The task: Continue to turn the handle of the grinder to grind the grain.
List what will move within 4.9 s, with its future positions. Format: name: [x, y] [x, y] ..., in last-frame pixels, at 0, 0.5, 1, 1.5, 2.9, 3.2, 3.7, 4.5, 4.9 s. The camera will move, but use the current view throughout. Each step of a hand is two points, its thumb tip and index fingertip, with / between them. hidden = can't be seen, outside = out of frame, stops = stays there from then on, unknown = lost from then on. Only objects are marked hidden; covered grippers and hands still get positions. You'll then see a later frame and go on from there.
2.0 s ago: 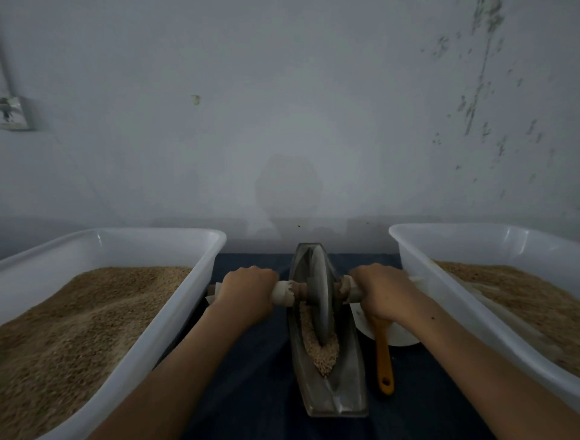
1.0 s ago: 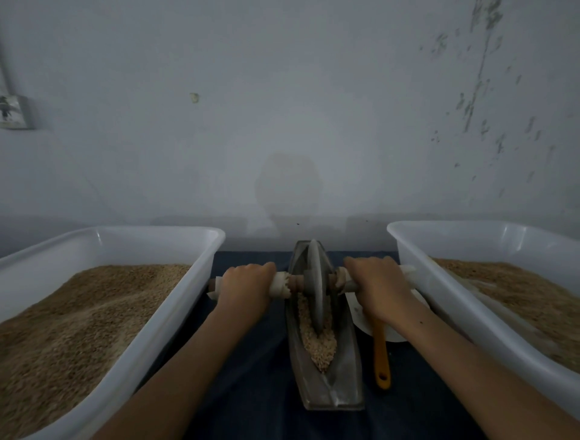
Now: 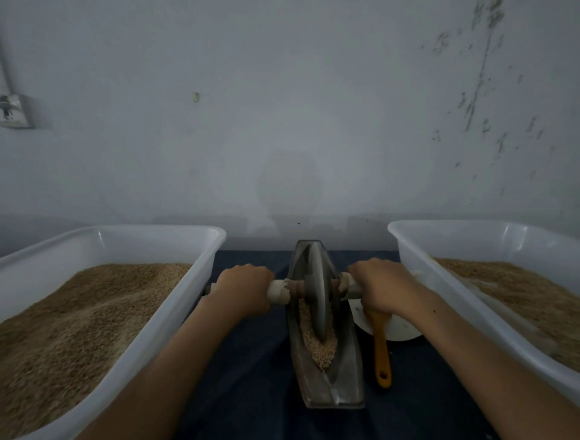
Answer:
left hand: [265, 299]/[267, 284] [273, 280]/[270, 270] [264, 305]/[264, 288] [264, 305]/[263, 286] [267, 282]/[267, 271] [260, 309]/[259, 286] [264, 287]/[264, 276] [264, 291]/[265, 279] [262, 294]/[263, 282]
right hand: [360, 291]/[353, 283] [360, 278]/[350, 271] [359, 286]/[350, 282] [360, 287]/[350, 280] [357, 281]/[349, 273] [360, 291]/[351, 281] [358, 281]/[348, 273] [357, 283]/[348, 277] [358, 282]/[349, 279]

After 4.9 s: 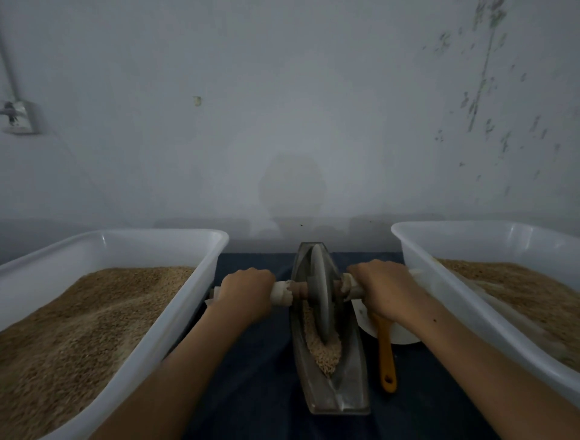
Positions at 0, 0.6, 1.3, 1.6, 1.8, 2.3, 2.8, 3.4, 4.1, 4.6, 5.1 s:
left hand: [265, 297]/[266, 286] [266, 310]/[265, 290] [265, 298]/[265, 284] [264, 300]/[264, 285] [267, 286]/[267, 275] [266, 307]/[265, 288] [266, 287]/[267, 277] [266, 287]/[268, 278] [266, 290]/[268, 280] [265, 305]/[263, 289] [266, 286]/[268, 277]
right hand: [362, 284]/[352, 281] [366, 297]/[357, 291] [364, 291]/[354, 283] [362, 295]/[352, 285] [359, 279]/[350, 275] [364, 298]/[353, 288] [359, 286]/[353, 282] [361, 281]/[351, 276] [361, 288]/[350, 281] [363, 294]/[352, 285] [358, 279]/[352, 277]

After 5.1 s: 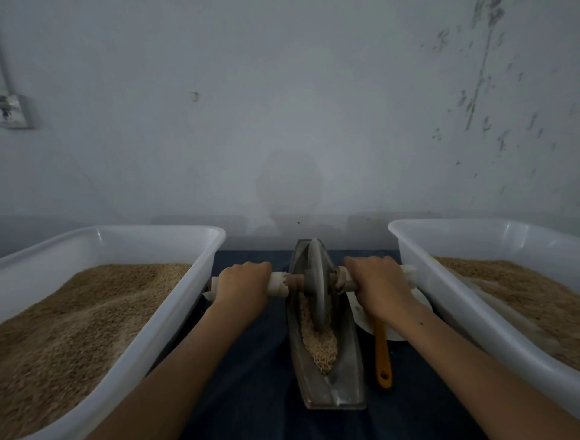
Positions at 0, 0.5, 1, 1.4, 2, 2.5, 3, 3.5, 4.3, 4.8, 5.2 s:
metal grinding wheel with wrapped wooden handles: [317, 282] [322, 292] [319, 285] [321, 290] [319, 290] [320, 286] [323, 293] [319, 285] [317, 289] [322, 289] [318, 284]
left hand: [263, 283]/[265, 273] [262, 302]/[260, 285] [264, 289]/[263, 280] [262, 295]/[261, 282] [261, 307]/[260, 288] [275, 288]/[274, 275] [271, 301]/[271, 282] [271, 292]/[272, 281] [263, 302]/[266, 287] [265, 294]/[263, 281] [275, 289]/[268, 277]
right hand: [355, 276]/[349, 274] [360, 293]/[351, 287] [355, 283]/[349, 280] [359, 290]/[346, 286] [360, 291]/[350, 283] [356, 284]/[346, 278] [359, 298]/[351, 291] [355, 282]/[347, 275] [357, 285]/[348, 277] [360, 298]/[351, 291] [357, 284]/[348, 276]

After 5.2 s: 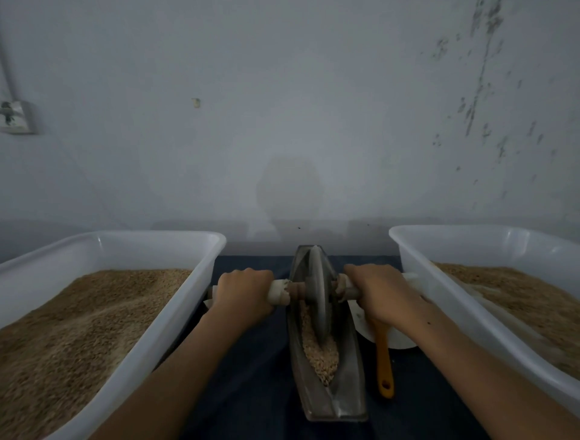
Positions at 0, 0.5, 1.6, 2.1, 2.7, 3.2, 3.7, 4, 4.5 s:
metal grinding wheel with wrapped wooden handles: [319, 290] [321, 296] [323, 302] [319, 288] [321, 299] [320, 292] [321, 297] [320, 289] [322, 301]
left hand: [275, 296]/[268, 283] [274, 298]/[274, 282] [278, 305]/[278, 287] [285, 286]/[282, 275] [281, 302]/[282, 286] [283, 292]/[283, 276] [281, 298]/[281, 282] [281, 289]/[281, 275] [280, 303]/[283, 285]
right hand: [357, 291]/[349, 283] [363, 304]/[349, 290] [366, 316]/[355, 305] [354, 289]/[342, 277] [359, 301]/[343, 294] [355, 298]/[341, 286] [358, 301]/[341, 290] [355, 287]/[342, 280] [360, 307]/[344, 295]

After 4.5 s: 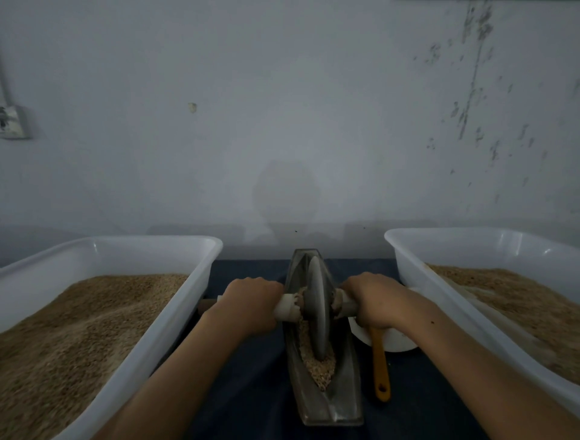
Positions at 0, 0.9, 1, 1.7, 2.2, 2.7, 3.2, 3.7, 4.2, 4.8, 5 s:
metal grinding wheel with wrapped wooden handles: [318, 305] [317, 301] [317, 297] [316, 304] [316, 297] [318, 296] [318, 301] [316, 292] [319, 304] [316, 298] [318, 305]
left hand: [277, 308]/[279, 289] [276, 304]/[278, 291] [277, 299]/[277, 286] [273, 313]/[274, 296] [276, 299]/[276, 285] [274, 296]/[274, 283] [274, 304]/[274, 290] [272, 292]/[273, 280] [268, 313]/[270, 296] [272, 300]/[274, 286] [267, 317]/[269, 296]
right hand: [357, 310]/[340, 299] [351, 304]/[342, 298] [351, 296]/[339, 292] [354, 307]/[344, 299] [353, 298]/[341, 291] [354, 300]/[339, 293] [356, 309]/[343, 298] [352, 289]/[336, 282] [356, 310]/[344, 303] [354, 302]/[342, 294] [358, 315]/[348, 305]

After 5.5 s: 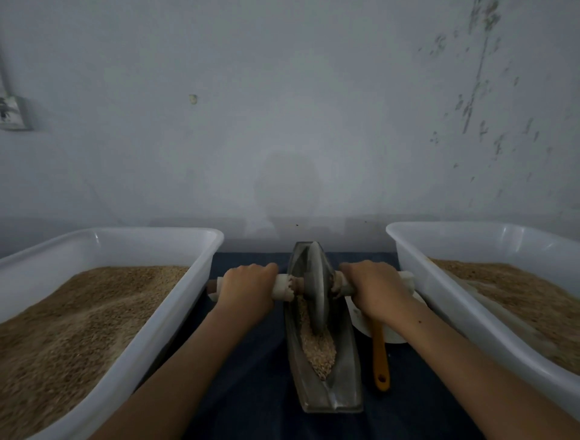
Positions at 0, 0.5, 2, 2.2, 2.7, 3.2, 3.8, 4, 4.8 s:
metal grinding wheel with wrapped wooden handles: [317, 284] [319, 292] [320, 296] [319, 294] stops
left hand: [274, 286]/[271, 273] [268, 297]/[269, 282] [268, 302]/[271, 287] [268, 298]/[270, 283] [270, 289]/[270, 276] [267, 295]/[268, 282] stops
right hand: [352, 286]/[340, 280] [355, 296]/[343, 288] [360, 304]/[354, 298] [359, 300]/[349, 292] [356, 294]/[344, 286] [357, 294]/[345, 286] [359, 299]/[347, 289] [357, 292]/[345, 285] [358, 292]/[346, 285]

